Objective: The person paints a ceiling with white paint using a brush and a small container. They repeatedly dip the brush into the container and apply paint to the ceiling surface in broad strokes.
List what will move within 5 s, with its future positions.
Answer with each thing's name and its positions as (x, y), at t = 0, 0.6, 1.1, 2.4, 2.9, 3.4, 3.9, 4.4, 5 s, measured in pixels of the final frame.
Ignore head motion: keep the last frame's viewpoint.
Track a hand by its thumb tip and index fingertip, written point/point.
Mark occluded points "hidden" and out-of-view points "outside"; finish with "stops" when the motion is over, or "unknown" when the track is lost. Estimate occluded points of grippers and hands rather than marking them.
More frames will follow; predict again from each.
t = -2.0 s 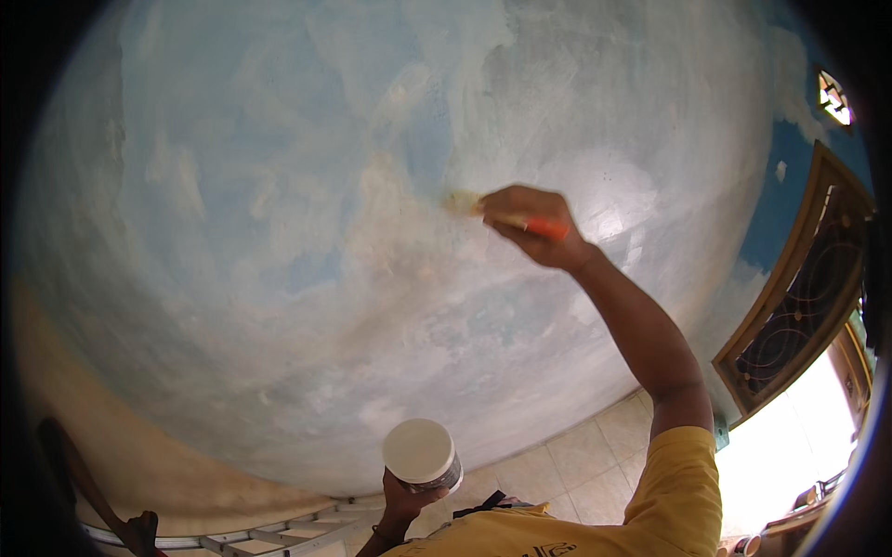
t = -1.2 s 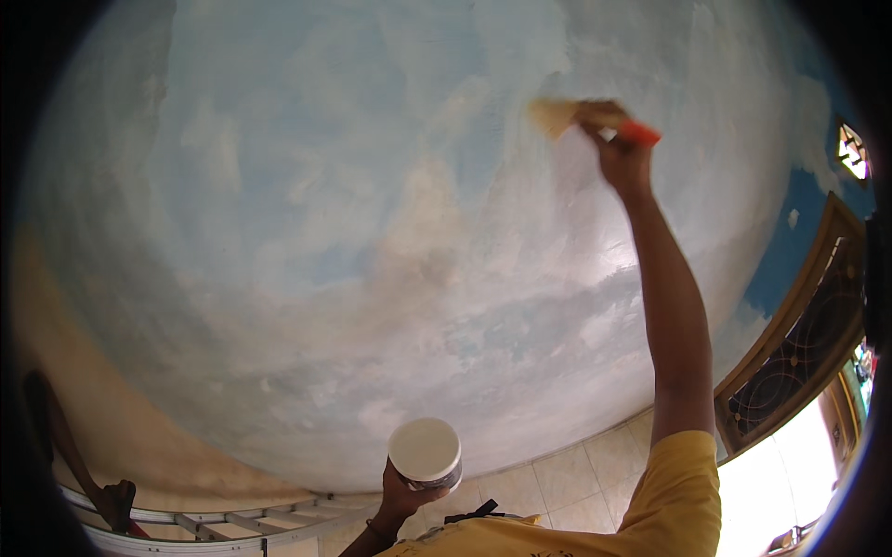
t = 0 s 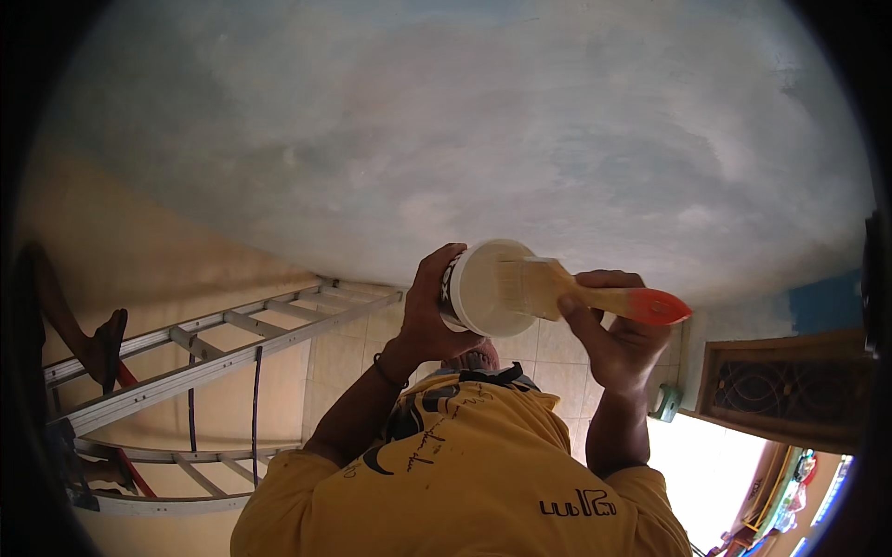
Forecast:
paintbrush with orange-tipped handle: (583, 295) (491, 299) (551, 275) (835, 180) (854, 208) hidden (821, 95) hidden hidden
small white paint container: (491, 288) (471, 302) (478, 291) (440, 295) (436, 302) (456, 306) (450, 305) (448, 300) (450, 294)
left hand: (489, 329)/(461, 250) (480, 334)/(451, 264) (477, 331)/(443, 256) (457, 347)/(428, 279) (455, 351)/(426, 284) (470, 359)/(446, 288) (468, 358)/(440, 287) (466, 349)/(437, 281) (467, 345)/(440, 277)
right hand: (567, 301)/(581, 284) (468, 309)/(475, 286) (538, 280)/(548, 267) (826, 162)/(835, 167) (852, 196)/(855, 198) unknown

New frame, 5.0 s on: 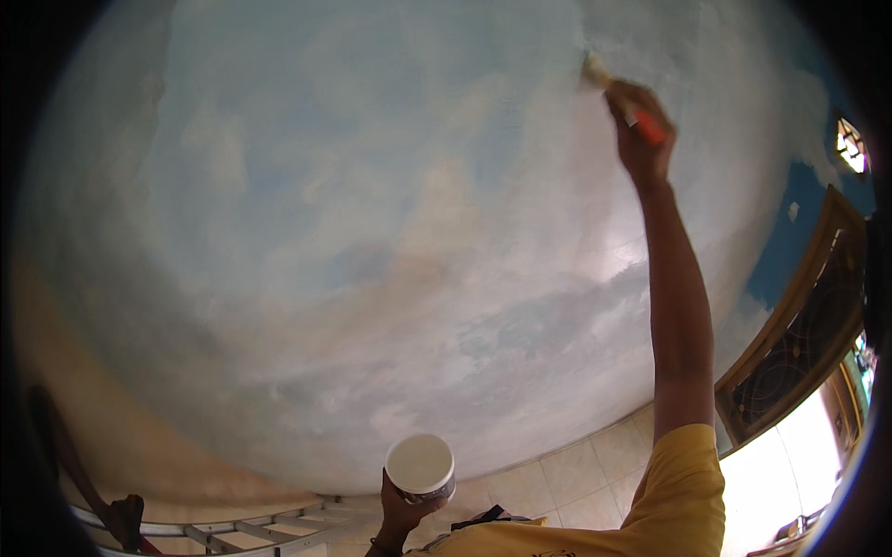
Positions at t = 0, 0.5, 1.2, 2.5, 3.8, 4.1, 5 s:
paintbrush with orange-tipped handle: (619, 97) (684, 162) (673, 198) (577, 165) (588, 274) (512, 354) (543, 405)
small white paint container: (420, 468) (408, 479) (417, 481) (427, 494) (424, 502) (424, 497) (447, 485)
left hand: (446, 500)/(409, 459) (437, 510)/(397, 470) (444, 514)/(412, 473) (456, 525)/(414, 485) (453, 532)/(419, 496) (454, 528)/(422, 492) (463, 515)/(418, 468)
right hand: (605, 106)/(610, 94) (675, 156)/(679, 152) (668, 199)/(671, 192) (569, 171)/(569, 160) (577, 282)/(580, 273) (514, 356)/(514, 348) (544, 405)/(552, 394)

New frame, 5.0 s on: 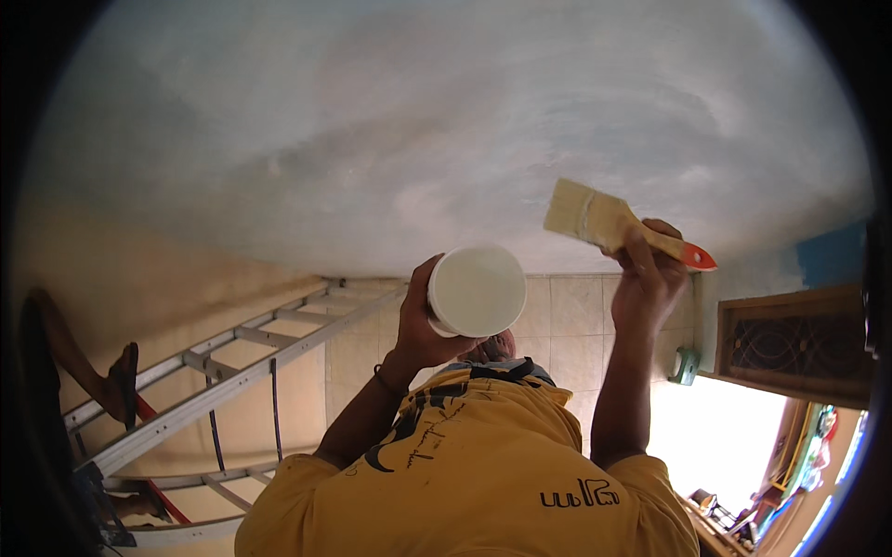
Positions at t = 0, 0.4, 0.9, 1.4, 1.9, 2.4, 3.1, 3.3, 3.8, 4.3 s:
paintbrush with orange-tipped handle: (627, 231) (531, 292) (485, 291) (524, 272) (569, 256) (676, 178) hidden hidden hidden hidden
small white paint container: (477, 291) (481, 291) (464, 298) (476, 284) (491, 274) (476, 294) (497, 248) (494, 248) (475, 248) (474, 265)
left hand: (484, 336)/(447, 261) (482, 325)/(447, 254) (477, 326)/(437, 261) (482, 323)/(437, 258) (500, 321)/(462, 244) (487, 342)/(460, 274) (517, 294)/(491, 234) (512, 293)/(486, 232) (498, 296)/(462, 235) (495, 310)/(461, 251)
right hand: (630, 232)/(641, 222) (521, 299)/(526, 286) (461, 298)/(467, 278) (510, 276)/(520, 263) (600, 256)/(595, 248) (684, 197)/(690, 189) unknown

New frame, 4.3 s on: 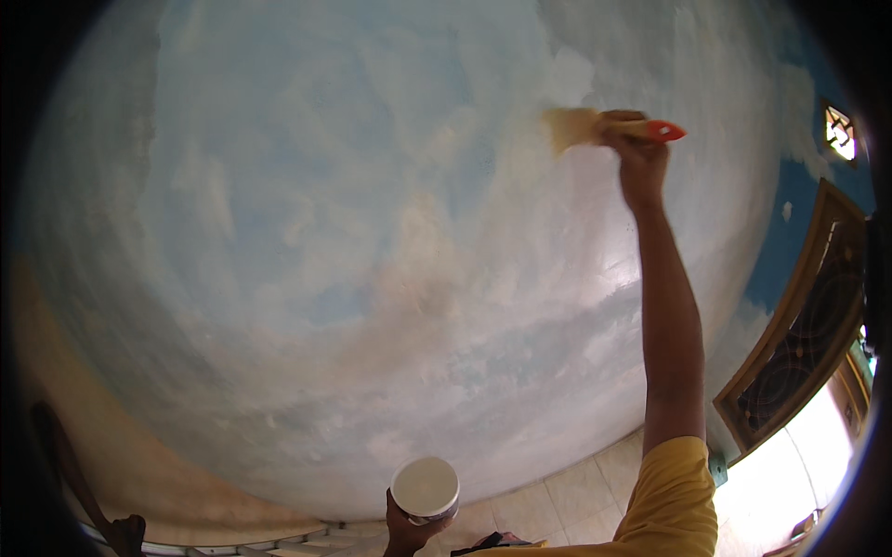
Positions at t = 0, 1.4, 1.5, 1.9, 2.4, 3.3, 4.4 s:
paintbrush with orange-tipped handle: (610, 128) (700, 103) (688, 95) (616, 59) (568, 95) (694, 188) (679, 125)
right hand: (607, 128)/(609, 118) (689, 98)/(691, 92) (673, 94)/(676, 89) (609, 54)/(613, 48) (564, 96)/(569, 86) (686, 179)/(690, 178) (673, 126)/(677, 122)

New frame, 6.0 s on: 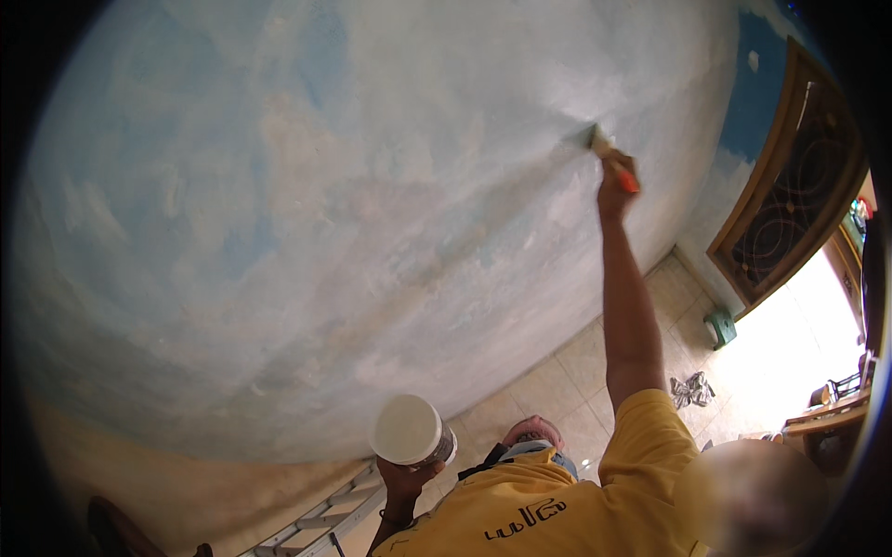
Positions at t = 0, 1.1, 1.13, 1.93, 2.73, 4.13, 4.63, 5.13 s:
paintbrush with orange-tipped handle: (612, 159) (558, 186) (573, 177) (530, 327) (492, 363) (449, 371) (408, 431) (421, 434)
small white paint container: (413, 433) (417, 426) (418, 428) (431, 422) (400, 439) (405, 441) (413, 441) (424, 438)
left hand: (445, 462)/(409, 426) (455, 454)/(405, 418) (455, 455)/(405, 419) (464, 448)/(407, 419) (433, 460)/(378, 443) (435, 462)/(380, 438) (440, 459)/(382, 435) (456, 458)/(402, 425)
right hand: (600, 159)/(605, 154) (549, 187)/(548, 182) (565, 178)/(565, 174) (535, 317)/(532, 321) (491, 351)/(490, 358) (454, 360)/(449, 354) (405, 440)/(401, 428) (417, 441)/(410, 427)

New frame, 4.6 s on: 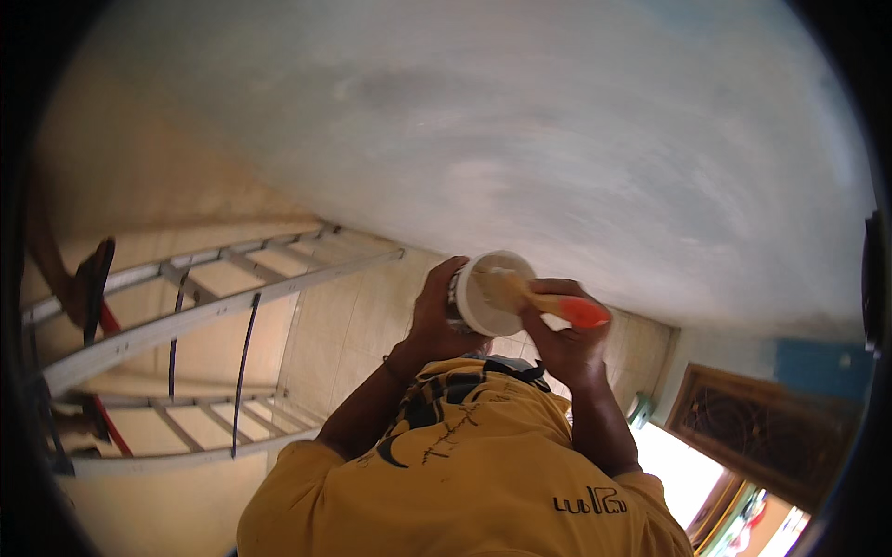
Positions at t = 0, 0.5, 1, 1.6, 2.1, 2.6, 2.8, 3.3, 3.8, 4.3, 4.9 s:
paintbrush with orange-tipped handle: (541, 301) (525, 303) (526, 300) (591, 291) (625, 289) (835, 271) hidden hidden hidden hidden hidden
small white paint container: (492, 294) (503, 299) (513, 301) (529, 288) (551, 272) (553, 291) (523, 296) (493, 283) (496, 298) (493, 294) (487, 269)
left hand: (498, 333)/(468, 260) (510, 343)/(496, 267) (516, 344)/(513, 270) (531, 331)/(523, 257) (550, 322)/(546, 240) (548, 350)/(551, 270) (528, 351)/(516, 266) (504, 339)/(482, 261) (505, 348)/(485, 273) (501, 348)/(480, 272) (501, 320)/(475, 244)
right hand: (526, 305)/(536, 291) (513, 305)/(521, 286) (518, 309)/(528, 285) (579, 294)/(587, 286) (646, 295)/(639, 285) (828, 297)/(833, 288) unknown

